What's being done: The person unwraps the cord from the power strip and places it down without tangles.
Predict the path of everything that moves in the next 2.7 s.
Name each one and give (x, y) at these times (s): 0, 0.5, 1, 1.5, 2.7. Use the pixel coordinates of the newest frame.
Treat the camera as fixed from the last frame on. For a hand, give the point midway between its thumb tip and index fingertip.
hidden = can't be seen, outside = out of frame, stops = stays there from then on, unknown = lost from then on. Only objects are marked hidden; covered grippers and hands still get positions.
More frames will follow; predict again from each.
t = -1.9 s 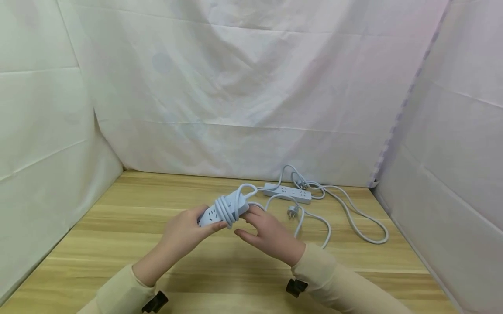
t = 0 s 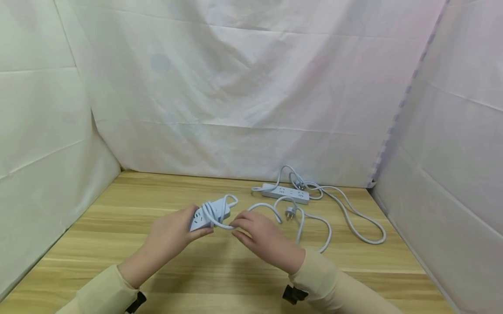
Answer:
white power strip with cord: (207, 215) (209, 229) (206, 235) (196, 221) (191, 220)
left hand: (204, 226) (205, 240) (202, 248) (194, 231) (187, 233)
right hand: (230, 233) (239, 219) (248, 220) (255, 232) (273, 220)

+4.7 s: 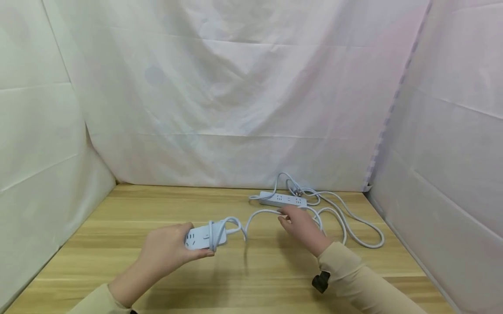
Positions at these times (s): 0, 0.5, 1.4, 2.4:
white power strip with cord: (202, 236) (203, 225) (207, 220) (197, 222)
left hand: (201, 250) (202, 239) (209, 229) (201, 230)
right hand: (279, 216) (261, 219) (246, 224) (250, 233)

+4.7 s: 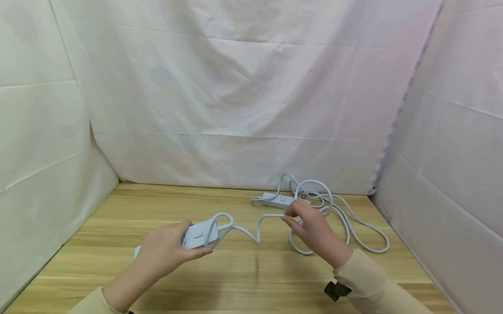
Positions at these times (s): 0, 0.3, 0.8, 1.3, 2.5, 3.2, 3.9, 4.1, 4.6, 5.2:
white power strip with cord: (193, 235) (193, 234) (200, 231) (196, 233) (173, 241) (180, 249) (184, 249) (183, 248) (172, 246) (161, 239)
left hand: (201, 247) (200, 246) (205, 242) (198, 243) (174, 251) (186, 254) (186, 255) (185, 255) (175, 251) (163, 242)
right hand: (285, 220) (294, 221) (317, 217) (334, 218) (345, 235) (337, 242) (326, 250) (318, 253) (292, 255) (260, 250)

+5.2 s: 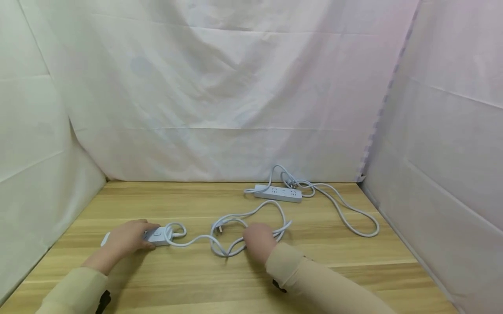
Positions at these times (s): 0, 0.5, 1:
white power strip with cord: (152, 236) (142, 231) (137, 226)
left hand: (154, 240) (143, 236) (139, 231)
right hand: (253, 243) (227, 236) (212, 227)

